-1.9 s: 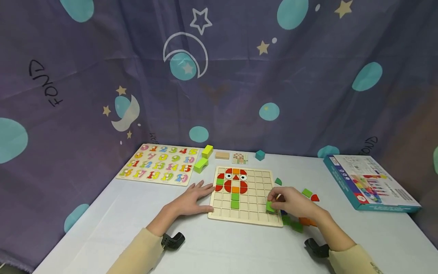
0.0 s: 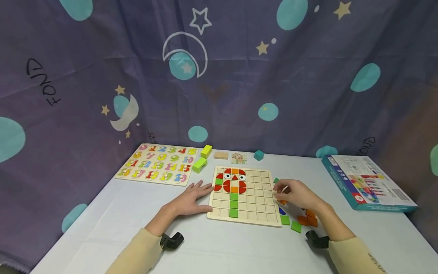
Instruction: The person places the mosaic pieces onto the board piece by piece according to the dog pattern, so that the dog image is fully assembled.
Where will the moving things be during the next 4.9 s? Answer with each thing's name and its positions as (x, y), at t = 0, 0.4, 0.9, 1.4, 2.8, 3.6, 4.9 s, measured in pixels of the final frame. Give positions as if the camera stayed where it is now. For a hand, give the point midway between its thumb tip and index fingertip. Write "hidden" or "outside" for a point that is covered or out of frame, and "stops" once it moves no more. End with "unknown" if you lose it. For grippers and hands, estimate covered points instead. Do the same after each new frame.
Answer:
orange square tile: (283, 202) (281, 199) (278, 196) (253, 195) (243, 198) stops
orange square tile: (310, 213) (310, 213) (310, 213) hidden hidden (310, 214) (257, 204)
right hand: (280, 196) (286, 201) (283, 196) (259, 193) (273, 195) (308, 209) (263, 203)

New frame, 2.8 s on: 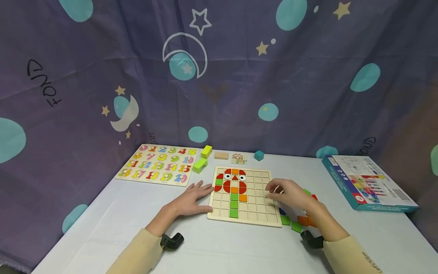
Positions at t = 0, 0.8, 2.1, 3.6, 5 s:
orange square tile: hidden (310, 214) (257, 204) (248, 202) (243, 206)
right hand: (273, 195) (309, 209) (263, 203) (253, 202) (273, 199)

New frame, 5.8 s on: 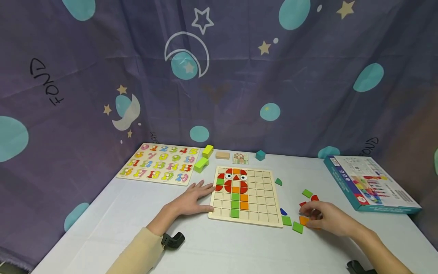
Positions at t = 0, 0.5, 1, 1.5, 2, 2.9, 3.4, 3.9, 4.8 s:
orange square tile: (304, 221) (304, 219) (282, 205) (256, 197) (253, 199) stops
orange square tile: (314, 224) (314, 224) (314, 224) (314, 224) (314, 224) (314, 224) (314, 224) (314, 223) (283, 209)
right hand: (309, 221) (308, 219) (287, 204) (261, 195) (257, 197) (281, 201) (310, 217) (316, 223) (288, 207)

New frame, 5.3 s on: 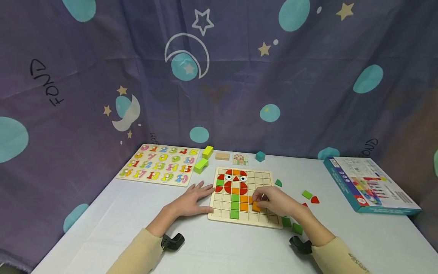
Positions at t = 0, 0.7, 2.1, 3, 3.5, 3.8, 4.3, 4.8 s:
teal quarter-circle tile: (279, 183) (279, 183) (278, 182) (274, 189) (262, 198) stops
right hand: (261, 205) (259, 205) (284, 182) (279, 188) (266, 198) (265, 200) (266, 200) (277, 205)

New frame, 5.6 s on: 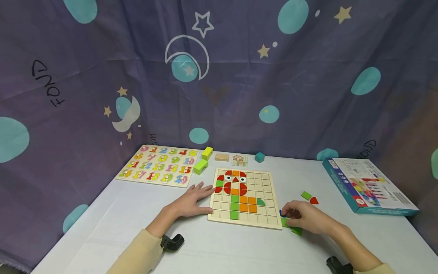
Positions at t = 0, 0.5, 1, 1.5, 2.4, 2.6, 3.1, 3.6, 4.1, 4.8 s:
light green square tile: (285, 222) (287, 221) (283, 214) (268, 208) (262, 209) stops
light green square tile: (296, 231) (296, 231) (296, 231) (296, 231) (296, 231) (296, 231) (296, 231) (296, 229) (296, 229) (283, 223)
right hand: (289, 222) (290, 223) (288, 213) (273, 207) (268, 209) (273, 209) (292, 220) (299, 230) (299, 232) (286, 222)

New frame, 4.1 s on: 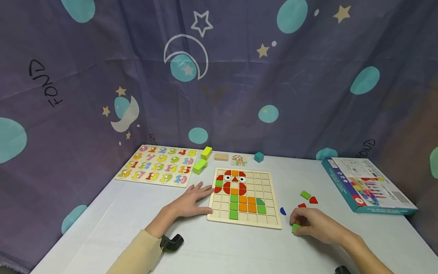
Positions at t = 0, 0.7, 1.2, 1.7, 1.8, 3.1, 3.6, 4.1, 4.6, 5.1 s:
light green square tile: (296, 228) (283, 222) (264, 217) stops
right hand: (298, 231) (286, 222) (268, 216) (266, 218) (266, 218) (289, 199) (311, 196) (313, 202) (308, 208) (303, 206)

